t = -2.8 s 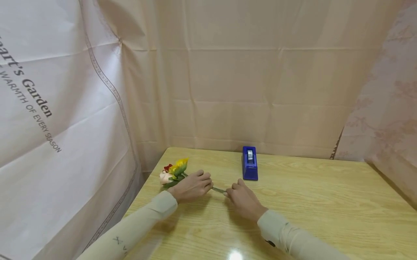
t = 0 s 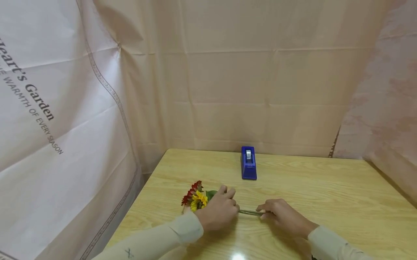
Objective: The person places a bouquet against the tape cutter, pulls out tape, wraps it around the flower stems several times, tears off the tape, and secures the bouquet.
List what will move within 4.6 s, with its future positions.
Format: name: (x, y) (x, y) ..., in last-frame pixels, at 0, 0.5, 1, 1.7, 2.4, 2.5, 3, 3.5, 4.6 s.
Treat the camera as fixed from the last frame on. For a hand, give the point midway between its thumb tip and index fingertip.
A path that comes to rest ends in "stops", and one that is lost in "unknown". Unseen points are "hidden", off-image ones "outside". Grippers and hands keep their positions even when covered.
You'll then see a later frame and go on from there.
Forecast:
bouquet of artificial flowers: (205, 199) (207, 202) (209, 202) (210, 201) (209, 202) (209, 202) (207, 200) (207, 199) (221, 211)
left hand: (235, 211) (238, 215) (239, 214) (238, 213) (242, 213) (242, 213) (240, 215) (247, 208) (247, 171)
right hand: (259, 214) (264, 219) (265, 220) (262, 217) (259, 217) (258, 218) (258, 217) (256, 213) (251, 167)

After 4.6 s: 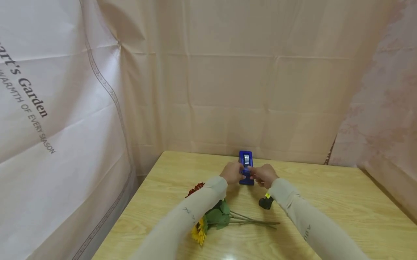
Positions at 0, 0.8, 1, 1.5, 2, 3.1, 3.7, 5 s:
right hand: (249, 171) (249, 171) (250, 171) (251, 166) (249, 172) (253, 195) (252, 201) (258, 225)

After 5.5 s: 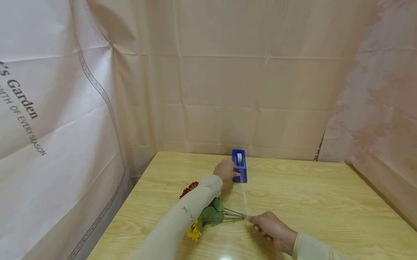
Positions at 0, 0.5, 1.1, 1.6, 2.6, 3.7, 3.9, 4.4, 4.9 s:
bouquet of artificial flowers: (212, 214) (212, 214) (202, 204) (204, 200) (203, 206) (203, 207) (203, 207) (203, 203) (201, 200)
left hand: (239, 172) (237, 198) (234, 218) (235, 217) (240, 218) (240, 219) (243, 217) (241, 216) (238, 216)
right hand: (251, 223) (252, 223) (251, 224) (250, 224) (247, 224) (247, 219) (249, 219) (249, 213) (246, 214)

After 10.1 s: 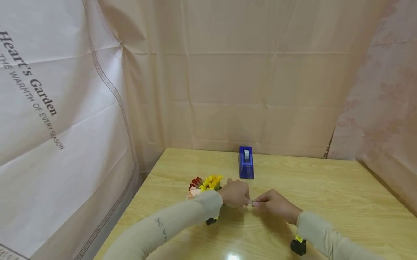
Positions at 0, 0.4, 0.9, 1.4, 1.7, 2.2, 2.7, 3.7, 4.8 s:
left hand: (250, 204) (247, 205) (246, 204) (247, 203) (247, 201) (246, 201) (243, 200) (246, 198) (247, 195)

